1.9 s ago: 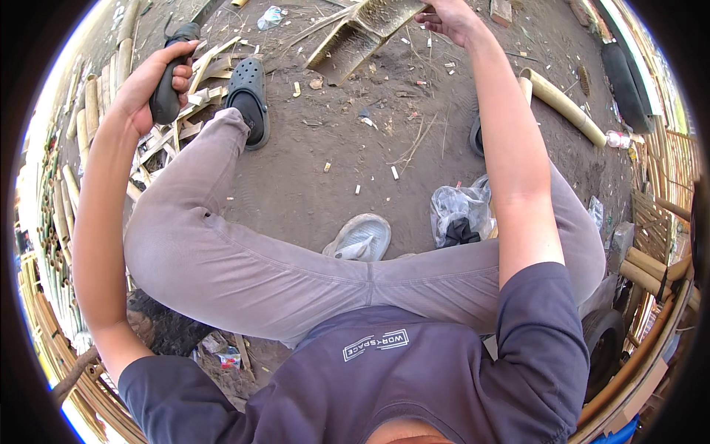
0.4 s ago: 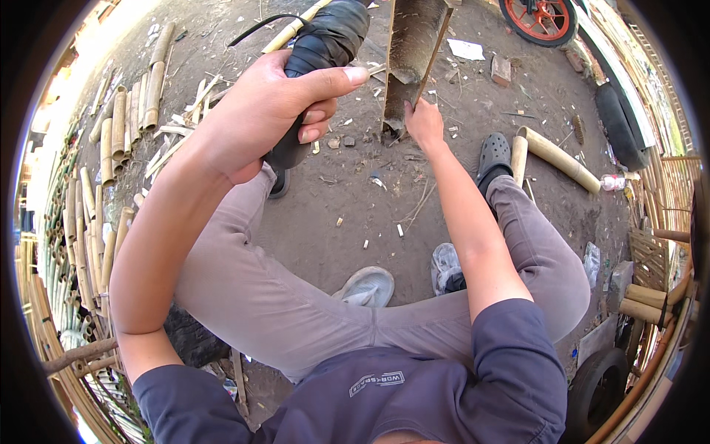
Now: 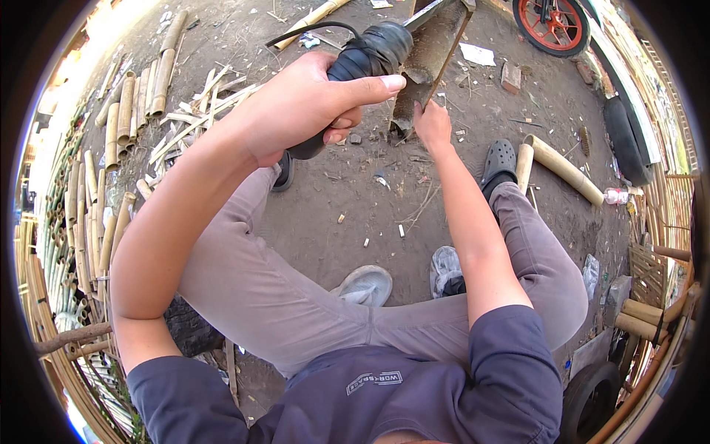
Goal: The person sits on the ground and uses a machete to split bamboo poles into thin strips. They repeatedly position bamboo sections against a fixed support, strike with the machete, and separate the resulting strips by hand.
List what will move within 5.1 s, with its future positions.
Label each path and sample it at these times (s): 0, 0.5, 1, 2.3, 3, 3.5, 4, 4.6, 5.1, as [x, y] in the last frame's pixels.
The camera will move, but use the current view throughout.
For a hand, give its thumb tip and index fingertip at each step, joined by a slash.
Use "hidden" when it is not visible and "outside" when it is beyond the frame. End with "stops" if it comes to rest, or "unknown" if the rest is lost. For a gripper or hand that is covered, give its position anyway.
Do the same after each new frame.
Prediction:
machete with black wrapped handle: [390, 40] [398, 51] [363, 36] [348, 32] [362, 32] [370, 38] [355, 30] [363, 29] [362, 33]
wide split bamboo section: [427, 64] [434, 63] [424, 62] [416, 66] [421, 63] [400, 60] [385, 54] [402, 64] [425, 74]
left hand: [405, 89]/[361, 102] [415, 89]/[388, 96] [378, 92]/[341, 84] [368, 80]/[333, 79] [382, 80]/[338, 84] [389, 87]/[344, 94] [381, 74]/[337, 85] [383, 75]/[343, 87] [384, 73]/[341, 81]
right hand: [417, 105]/[421, 103] [416, 104]/[422, 104] [415, 105]/[420, 102] [411, 106]/[416, 102] [412, 104]/[416, 101] [418, 104]/[441, 82] [457, 197]/[460, 182] [547, 149]/[546, 121] [515, 252]/[522, 251]

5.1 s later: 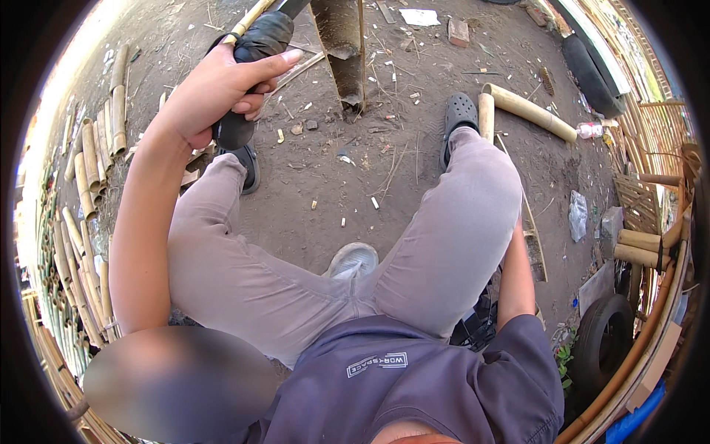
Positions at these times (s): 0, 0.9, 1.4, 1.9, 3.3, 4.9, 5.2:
machete with black wrapped handle: [274, 27] [280, 23] [280, 18] [286, 17] [293, 17] [302, 46] [289, 55]
wide split bamboo section: [344, 47] [343, 43] [339, 36] [330, 36] [312, 21] [330, 51] [323, 50]
long round bamboo pole: [487, 120] [493, 130] [520, 125] [551, 73] outside [449, 24] outside
left hand: [301, 58]/[266, 77] [305, 57]/[272, 78] [300, 58]/[269, 77] [307, 61]/[269, 81] [328, 58]/[290, 74] [289, 95]/[281, 94] [294, 98]/[271, 102]
right hand: [494, 201]/[502, 198] [502, 187]/[489, 185] [513, 174]/[504, 165] [530, 132]/[544, 117] outside [471, 41]/[475, 20] [487, 3]/outside

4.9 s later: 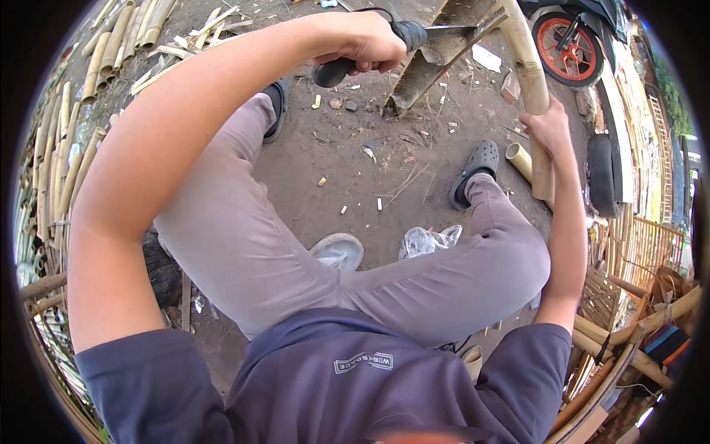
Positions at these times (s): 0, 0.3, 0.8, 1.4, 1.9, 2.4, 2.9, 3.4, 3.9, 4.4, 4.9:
machete with black wrapped handle: [417, 34] [395, 33] [399, 34] [399, 42] [418, 47] [393, 50] [392, 56] [398, 62] [398, 61] [398, 67] [393, 78]
wide split bamboo section: [438, 53] [428, 48] [422, 49] [425, 49] [447, 49] [425, 53] [443, 38] [446, 35] [443, 35] [447, 35] [449, 39]
long round bamboo pole: [534, 87] [587, 68] [624, 102] [607, 55] [570, 70] [525, 84] [500, 84] [595, 65] [498, 81] [570, 63] [537, 68]
left hand: [379, 69]/[370, 63] [378, 74]/[353, 65] [392, 68]/[366, 67] [379, 74]/[368, 72] [395, 75]/[384, 72] [367, 76]/[357, 75] [366, 88]/[357, 85] [373, 91]/[360, 90] [374, 89]/[361, 87] [374, 93]/[360, 93] [373, 103]/[359, 102]
right hand: [537, 106]/[546, 90] [568, 86]/[583, 74] [622, 50]/[624, 53] [581, 71]/[593, 66] [557, 101]/[565, 88] [527, 113]/[533, 90] [504, 130]/[512, 108] [570, 83]/[583, 78] [506, 128]/[517, 105] [550, 104]/[559, 85] [532, 113]/[540, 94]

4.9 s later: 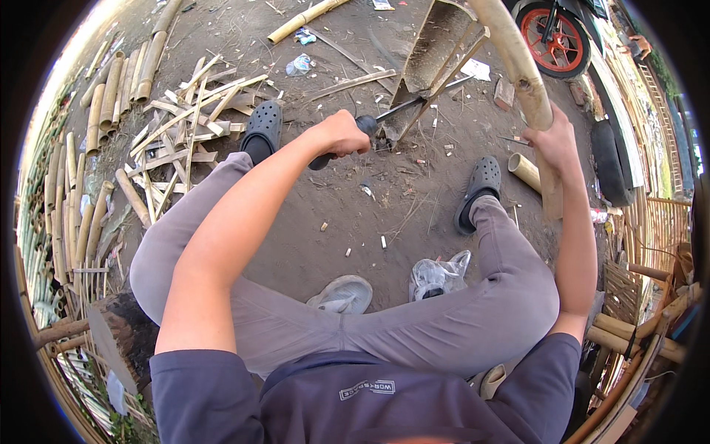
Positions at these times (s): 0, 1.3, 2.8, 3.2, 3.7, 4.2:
machete with black wrapped handle: [379, 119] [382, 124] [380, 127] [375, 130] stops
wide split bamboo section: [430, 67] [414, 100] [402, 124] [403, 111] [415, 106] [407, 110]
long round bamboo pole: [527, 80] [532, 94] [491, 129] [495, 113] [459, 154] [447, 164]
right hand: [528, 132]/[535, 107] [515, 114]/[523, 101] [477, 146]/[482, 137] [476, 115]/[479, 107] [452, 184]/[462, 173] [445, 190]/[461, 181]

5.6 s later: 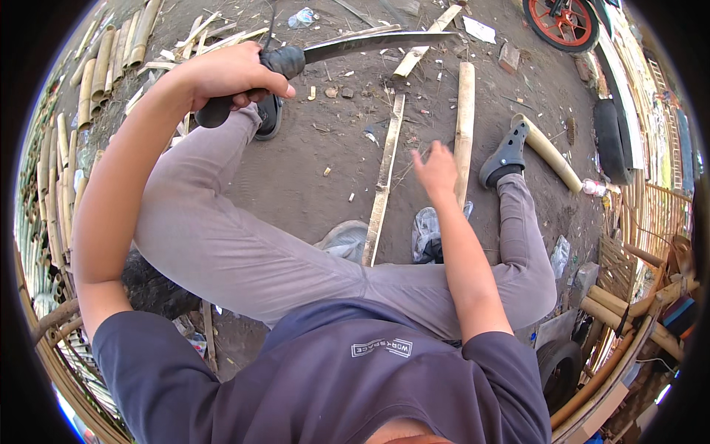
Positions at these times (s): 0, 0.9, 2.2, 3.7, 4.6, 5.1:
machete with black wrapped handle: [311, 55] [145, 81] outside outside outside outside
wide split bamboo section: [428, 40] [428, 40] [406, 37] [381, 49] [384, 76] [409, 47]
thin bamboo strip: [384, 180] [292, 86] hidden hidden hidden hidden
left hand: [288, 94]/[268, 90] outside/[152, 14] outside/[222, 13] outside/[263, 11] outside/[270, 12] outside
right hand: [417, 157]/[438, 148] [289, 102]/[289, 87] [391, 67]/[402, 72] [444, 67]/[462, 72] [391, 84]/[400, 86] [412, 44]/[419, 45]

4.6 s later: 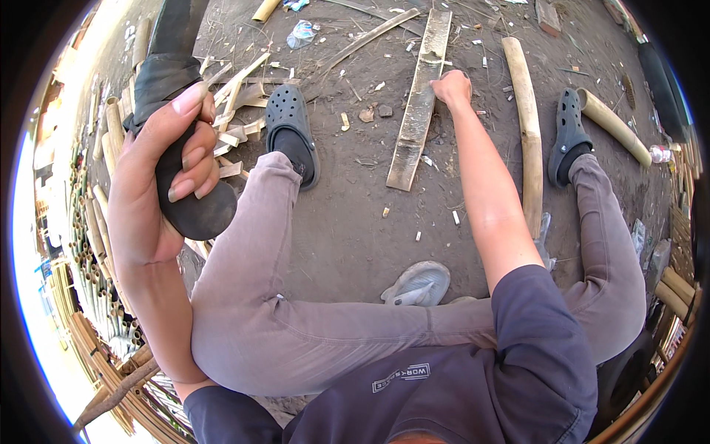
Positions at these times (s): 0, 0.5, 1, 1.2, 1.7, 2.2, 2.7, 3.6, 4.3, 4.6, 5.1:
machete with black wrapped handle: [169, 80] [123, 80] [124, 83] [162, 77] [200, 66] [298, 70] [315, 47] [419, 28] outside [514, 18] [539, 14]
wide split bamboo section: [422, 98] [449, 72] [545, 87] [544, 102] [595, 126] [579, 37] [611, 55] [600, 40] [614, 45] [616, 21] hidden
left hand: [182, 91]/[204, 112] [131, 85]/[160, 91] [150, 90]/[171, 116] [196, 95]/[202, 123] [252, 102]/[233, 137] [344, 152]/[309, 148] [385, 145]/[323, 146] [471, 152]/[409, 158] [530, 107]/[483, 125] [537, 109]/[495, 122] [561, 106]/[522, 128]
right hand: [430, 82]/[441, 81] [440, 33]/[449, 30] [478, 35]/[481, 33] [481, 42]/[486, 42] [492, 51]/[498, 50] [465, 54]/[467, 52] [480, 45]/[482, 41] [473, 29]/[474, 18] [472, 35]/[472, 25] [470, 34]/[471, 26] [474, 34]/[483, 0]

